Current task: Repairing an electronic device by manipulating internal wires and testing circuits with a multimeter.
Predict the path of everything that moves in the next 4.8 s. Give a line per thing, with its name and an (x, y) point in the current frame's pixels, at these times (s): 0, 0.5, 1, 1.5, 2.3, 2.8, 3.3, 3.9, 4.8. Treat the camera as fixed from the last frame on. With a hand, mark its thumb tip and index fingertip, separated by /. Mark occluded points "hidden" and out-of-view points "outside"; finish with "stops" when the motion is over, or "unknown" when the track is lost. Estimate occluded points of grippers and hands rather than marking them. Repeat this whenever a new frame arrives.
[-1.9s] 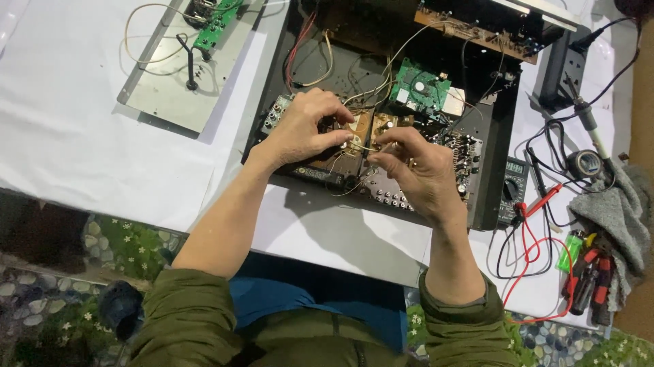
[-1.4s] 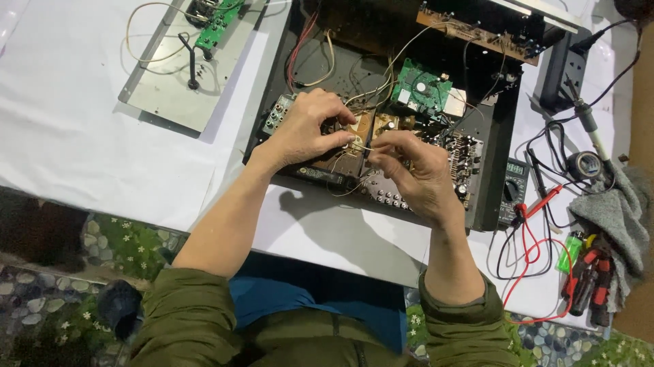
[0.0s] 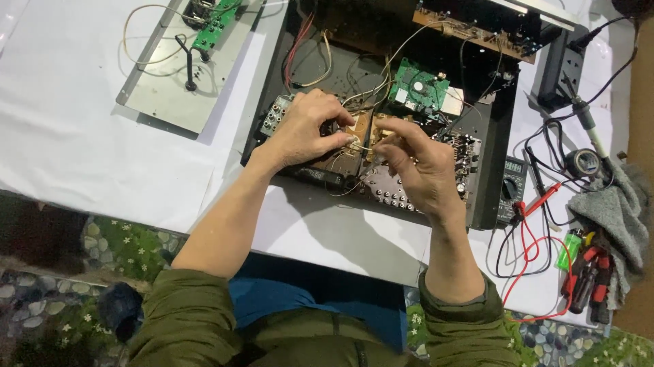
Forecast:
right hand: (379, 148)/(377, 123) (386, 142)/(378, 115) (376, 147)/(371, 127) (374, 150)/(382, 141) (376, 149)/(376, 127) (377, 149)/(374, 119) (376, 143)/(371, 127) (382, 145)/(374, 121) (378, 150)/(376, 133)

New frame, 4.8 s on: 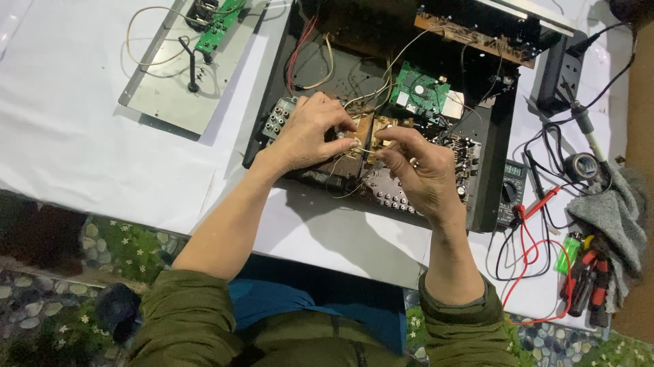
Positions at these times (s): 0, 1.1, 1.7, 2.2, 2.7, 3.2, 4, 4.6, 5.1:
right hand: (380, 152)/(379, 136) (377, 147)/(376, 143) (378, 157)/(377, 137) (383, 153)/(378, 131) (387, 147)/(375, 127) (382, 147)/(375, 131) (381, 155)/(372, 125) stops

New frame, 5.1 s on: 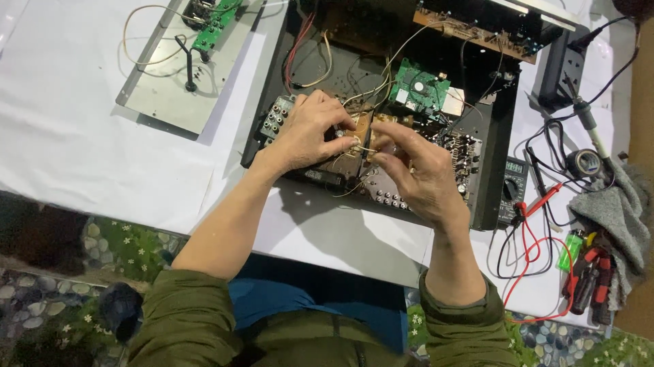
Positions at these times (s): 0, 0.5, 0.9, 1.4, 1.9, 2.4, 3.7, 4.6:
right hand: (373, 154)/(370, 123) (372, 154)/(375, 141) (372, 152)/(367, 133) (437, 135)/(434, 119) (422, 141)/(412, 136) (422, 138)/(413, 135) (424, 140)/(418, 132) (413, 145)/(406, 141)

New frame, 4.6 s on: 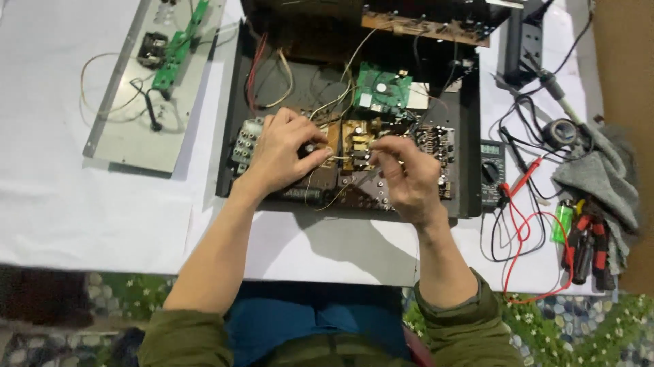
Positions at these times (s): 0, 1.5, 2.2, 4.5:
right hand: (379, 150)/(372, 147) (364, 169)/(358, 167) (372, 164)/(364, 160) (380, 167)/(368, 138)

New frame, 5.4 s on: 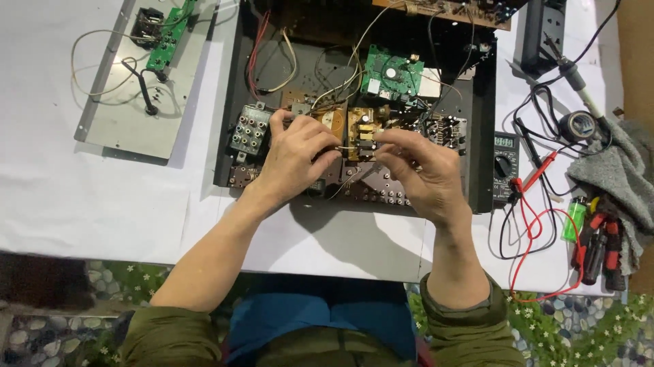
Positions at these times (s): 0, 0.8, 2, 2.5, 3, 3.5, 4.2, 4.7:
right hand: (378, 154)/(375, 134) (381, 150)/(375, 127) (370, 160)/(369, 137) (368, 166)/(365, 144) (374, 163)/(363, 151) (375, 163)/(363, 137) (374, 159)/(368, 135) (375, 160)/(367, 132)

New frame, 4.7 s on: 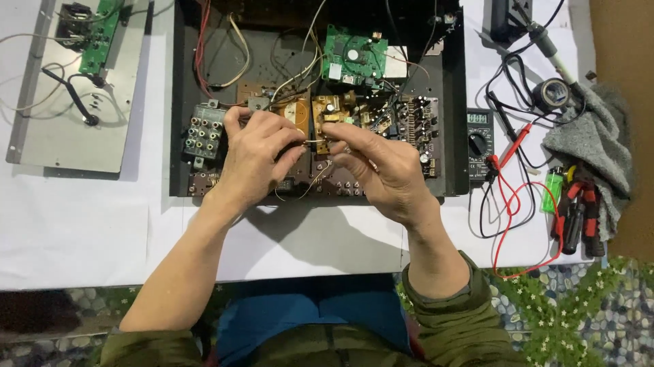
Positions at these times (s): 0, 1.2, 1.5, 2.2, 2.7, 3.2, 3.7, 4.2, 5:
right hand: (338, 155)/(325, 125) (341, 160)/(327, 126) (342, 160)/(321, 132) (339, 162)/(317, 131) (337, 154)/(330, 125) (332, 151)/(324, 131) (332, 149)/(321, 129) (325, 161)/(310, 131) (314, 165)/(311, 137)

